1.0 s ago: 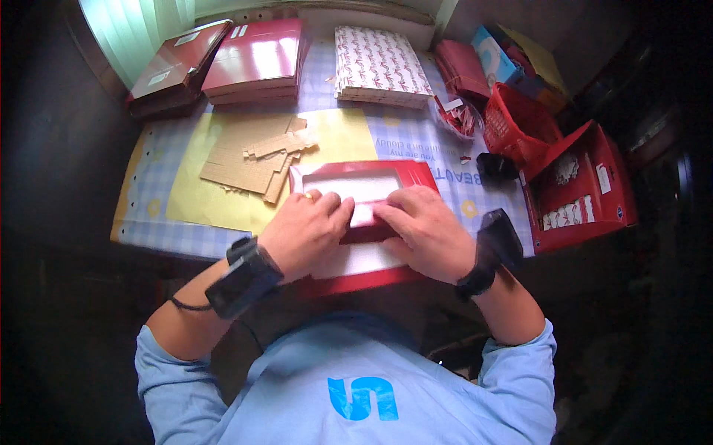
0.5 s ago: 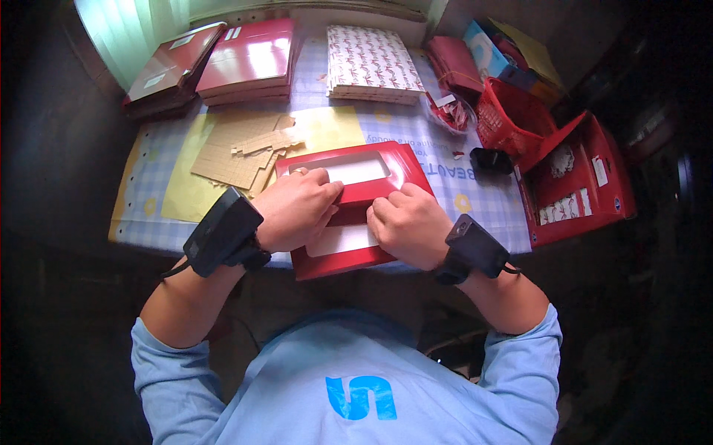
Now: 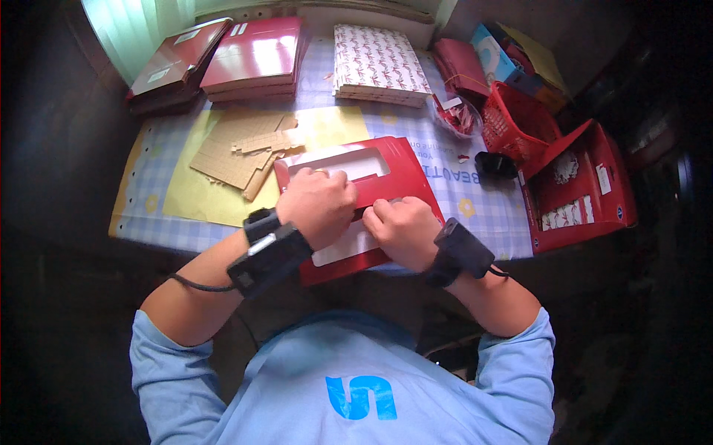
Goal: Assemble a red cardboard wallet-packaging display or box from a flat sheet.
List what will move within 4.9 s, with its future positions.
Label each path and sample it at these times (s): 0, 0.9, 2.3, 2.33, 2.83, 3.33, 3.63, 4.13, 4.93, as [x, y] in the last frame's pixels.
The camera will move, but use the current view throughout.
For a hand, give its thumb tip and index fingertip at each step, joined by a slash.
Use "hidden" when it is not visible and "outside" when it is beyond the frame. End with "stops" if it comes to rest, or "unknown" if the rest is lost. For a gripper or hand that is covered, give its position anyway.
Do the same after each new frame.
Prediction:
left hand: [340, 216]/[337, 199] [364, 218]/[359, 201] [332, 230]/[344, 190] [331, 230]/[344, 190] [346, 266]/[336, 203] [351, 267]/[334, 207] [352, 264]/[335, 205] [344, 275]/[334, 214] [347, 275]/[336, 215]
right hand: [378, 226]/[377, 221] [395, 246]/[389, 233] [370, 211]/[354, 181] [369, 211]/[353, 181] [357, 240]/[354, 183] [354, 242]/[354, 183] [355, 239]/[355, 180] [367, 244]/[359, 190] [384, 229]/[378, 179]

